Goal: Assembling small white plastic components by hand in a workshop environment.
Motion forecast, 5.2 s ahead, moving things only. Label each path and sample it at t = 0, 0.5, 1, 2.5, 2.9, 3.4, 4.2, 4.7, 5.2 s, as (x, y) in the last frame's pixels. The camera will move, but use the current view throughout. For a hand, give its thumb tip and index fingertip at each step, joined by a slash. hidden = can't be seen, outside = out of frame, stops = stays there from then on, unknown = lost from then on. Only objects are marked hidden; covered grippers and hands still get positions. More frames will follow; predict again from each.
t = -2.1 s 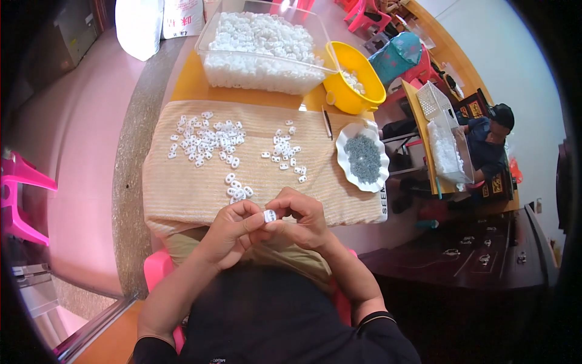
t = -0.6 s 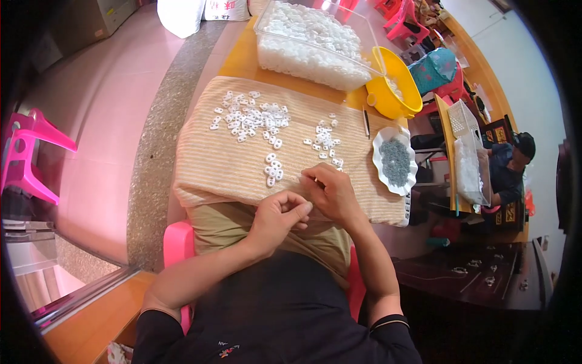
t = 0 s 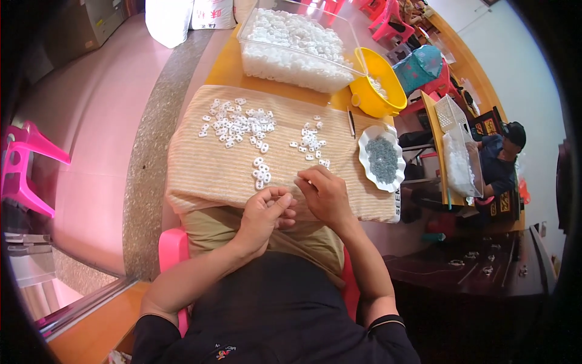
small white plastic insert: (292, 196) (296, 204) (298, 205) (298, 206) (298, 206) (299, 208) stops
left hand: (288, 196)/(289, 194) (294, 202)/(293, 199) (296, 204)/(295, 201) (295, 205)/(295, 201) (295, 207)/(297, 205) (295, 209)/(296, 207) stops
right hand: (300, 184)/(301, 179) (305, 156)/(308, 153) (309, 153)/(310, 152) (321, 156)/(320, 148) (321, 162)/(322, 159) (320, 152)/(318, 146) stops

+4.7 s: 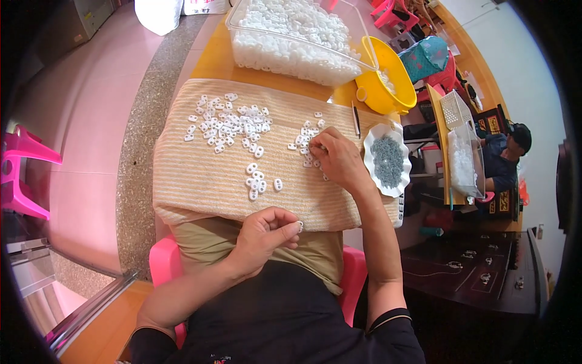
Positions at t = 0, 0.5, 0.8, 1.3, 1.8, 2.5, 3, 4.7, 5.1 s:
right hand: (316, 149)/(317, 146) (317, 151)/(318, 146) (320, 151)/(323, 146) (333, 152)/(330, 146) (330, 158)/(329, 151) (335, 154)/(334, 147) (332, 148)/(322, 139) (325, 137)/(317, 131) (325, 139)/(316, 133)

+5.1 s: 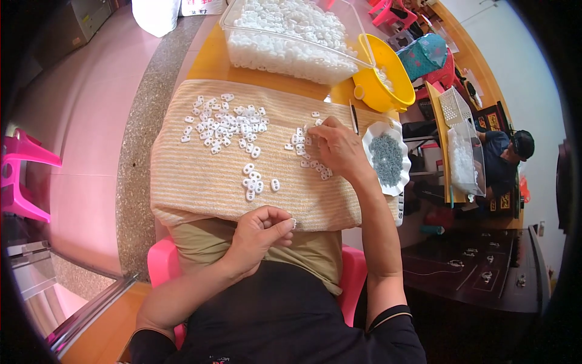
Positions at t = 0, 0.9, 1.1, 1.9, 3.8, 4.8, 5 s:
right hand: (322, 138)/(313, 132) (332, 169)/(336, 152) (329, 176)/(335, 161) (334, 158)/(337, 148) (376, 191)/(381, 179) (382, 192)/(383, 188) (382, 190)/(384, 187)

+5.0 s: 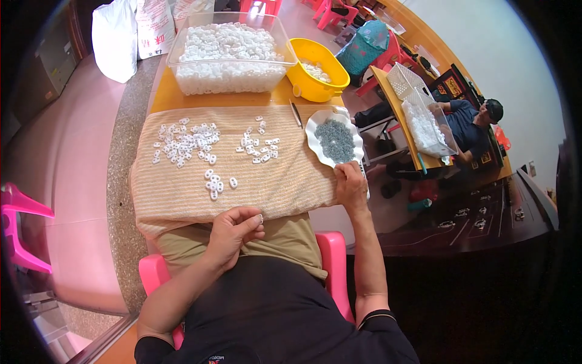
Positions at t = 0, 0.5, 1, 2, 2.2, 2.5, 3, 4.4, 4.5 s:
right hand: (339, 170)/(340, 168) (340, 164)/(343, 163) (341, 160)/(343, 160) (270, 220)/(274, 219) (269, 222)/(273, 221) (270, 221)/(270, 221) (268, 218)/(267, 218) stops

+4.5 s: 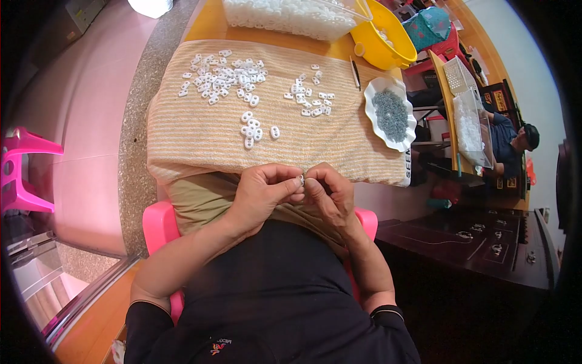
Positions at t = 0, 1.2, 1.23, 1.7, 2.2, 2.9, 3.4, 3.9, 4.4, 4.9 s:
small white plastic insert: (301, 180) (300, 179) (300, 179) (298, 174) (298, 174) (272, 149) (271, 147) (276, 148) (280, 153) (285, 158)
white oval two-hole plastic housing: (275, 133) (275, 133) (275, 133) (275, 133) (275, 133) (275, 132) (280, 139) (282, 153) (289, 158) (294, 156)
left hand: (298, 180)/(301, 173) (298, 181)/(301, 174) (299, 180)/(302, 174) (295, 173)/(297, 168) (294, 173)/(297, 169) (268, 150)/(270, 142) (266, 149)/(268, 141) (269, 151)/(271, 143) (275, 155)/(276, 148) (280, 159)/(281, 151)
right hand: (309, 180)/(308, 182) (306, 177)/(299, 183) (306, 177)/(299, 183) (307, 176)/(299, 176) (305, 178)/(301, 168) (282, 142)/(281, 133) (282, 142)/(283, 135) (286, 154)/(282, 146) (292, 164)/(284, 149) (296, 162)/(290, 147)

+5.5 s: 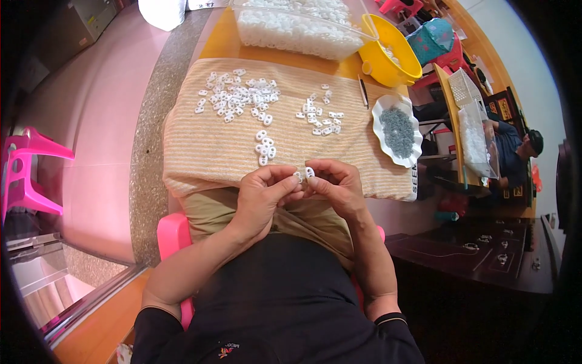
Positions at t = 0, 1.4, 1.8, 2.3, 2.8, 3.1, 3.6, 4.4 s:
white oval two-hole plastic housing: (310, 173) (311, 182) (311, 182) (309, 185) (310, 187) (318, 179) (408, 50) hidden
left hand: (294, 177)/(295, 171) (301, 185)/(304, 179) (302, 184)/(304, 177) (303, 187)/(302, 185) (304, 188)/(303, 188) (303, 181)/(305, 183) (309, 191)/(310, 190) (311, 194)/(312, 193)
right hand: (311, 180)/(306, 164) (312, 190)/(307, 175) (312, 190)/(306, 176) (310, 194)/(305, 181) (308, 197)/(305, 184) (317, 181)/(316, 177) (405, 65)/(405, 61) (278, 159)/(282, 146)

